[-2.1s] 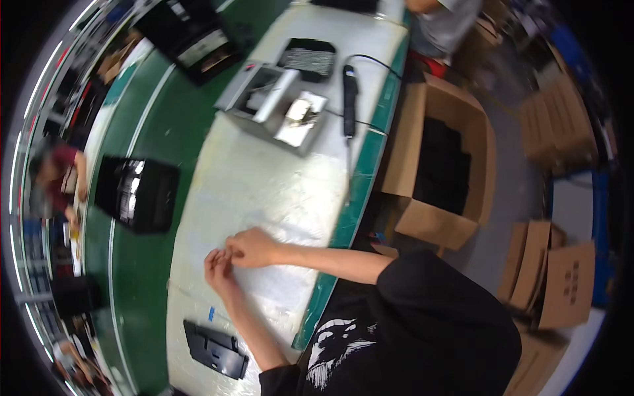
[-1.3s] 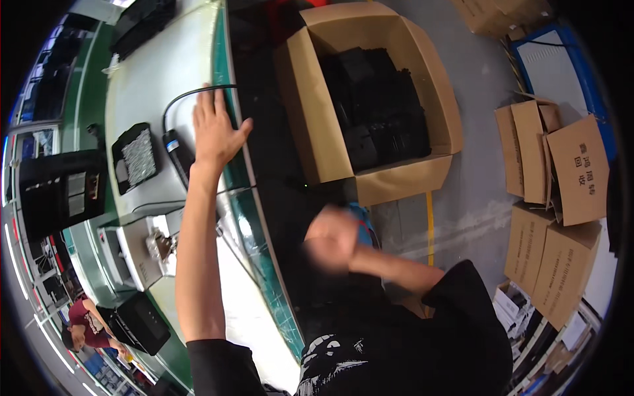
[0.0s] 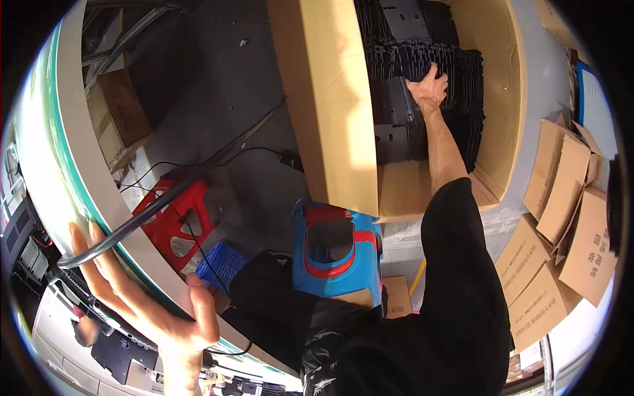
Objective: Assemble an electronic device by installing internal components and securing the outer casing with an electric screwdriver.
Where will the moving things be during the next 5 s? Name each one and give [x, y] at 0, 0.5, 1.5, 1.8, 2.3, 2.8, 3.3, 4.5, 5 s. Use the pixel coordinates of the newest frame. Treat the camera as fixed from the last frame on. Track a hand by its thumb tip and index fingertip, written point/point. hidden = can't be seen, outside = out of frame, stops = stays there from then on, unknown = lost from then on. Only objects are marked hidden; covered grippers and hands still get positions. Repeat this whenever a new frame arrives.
thick stack of black plastic panels: [428, 67] [422, 63] [484, 175] [422, 338] [261, 394] [250, 371] [255, 375] [248, 391] [252, 384]
thin stack of black plastic panels: [260, 385] [260, 385] [260, 385] [260, 385] [260, 385] [258, 374] [255, 371] [256, 370] hidden
left hand: [182, 277]/[91, 230] [181, 274]/[97, 234] [198, 241]/[105, 189] [251, 230]/[217, 195] [262, 369]/[260, 372] [266, 369]/[265, 378] [261, 374]/[258, 374] [269, 378]/[265, 375] [277, 382]/[268, 374]
right hand: [404, 78]/[435, 62] [399, 71]/[431, 66] [504, 198]/[513, 169] [467, 358]/[442, 331] outside/[254, 392] [242, 379]/[236, 362] [249, 380]/[243, 364] [238, 394]/[236, 380] [241, 388]/[245, 378]

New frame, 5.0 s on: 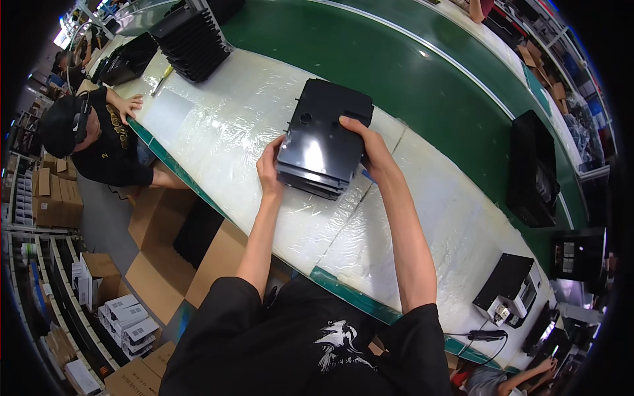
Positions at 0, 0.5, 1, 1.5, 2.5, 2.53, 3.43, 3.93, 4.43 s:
thick stack of black plastic panels: [325, 136] [316, 132] [315, 134] [313, 138] stops
left hand: [266, 146]/[282, 137] [263, 151]/[276, 146] [263, 154]/[274, 143] [259, 154]/[271, 139] [381, 210]/[381, 213] [390, 204]/[390, 207] [418, 178]/[415, 179] [361, 200]/[365, 174] [354, 200]/[359, 179]
right hand: [345, 119]/[337, 130] [328, 114]/[340, 126] [336, 124]/[357, 126] [341, 130]/[369, 133] [428, 245]/[426, 242] stops

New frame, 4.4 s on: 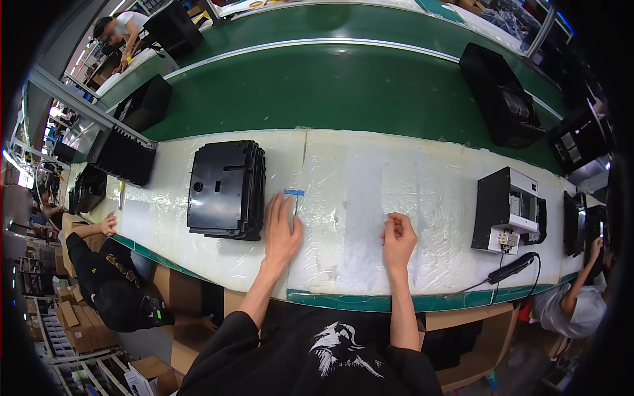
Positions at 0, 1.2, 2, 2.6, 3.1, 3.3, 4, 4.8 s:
left hand: [296, 218]/[290, 198] [353, 181]/[360, 180] unknown
right hand: [391, 220]/[389, 217] [385, 208]/[386, 207] [381, 209]/[383, 209] [376, 214]/[378, 209] [383, 212]/[384, 207] stops

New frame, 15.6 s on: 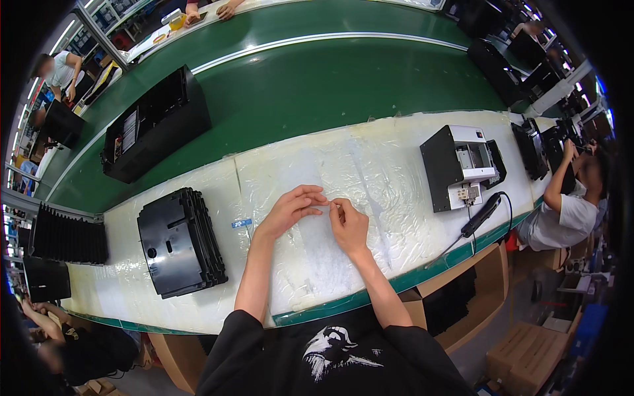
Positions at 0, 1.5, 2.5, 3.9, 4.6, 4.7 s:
right hand: [333, 205]/[334, 205] [332, 205]/[334, 205] outside [476, 331]/[456, 327] [469, 323]/[461, 315] [484, 320]/[476, 315]

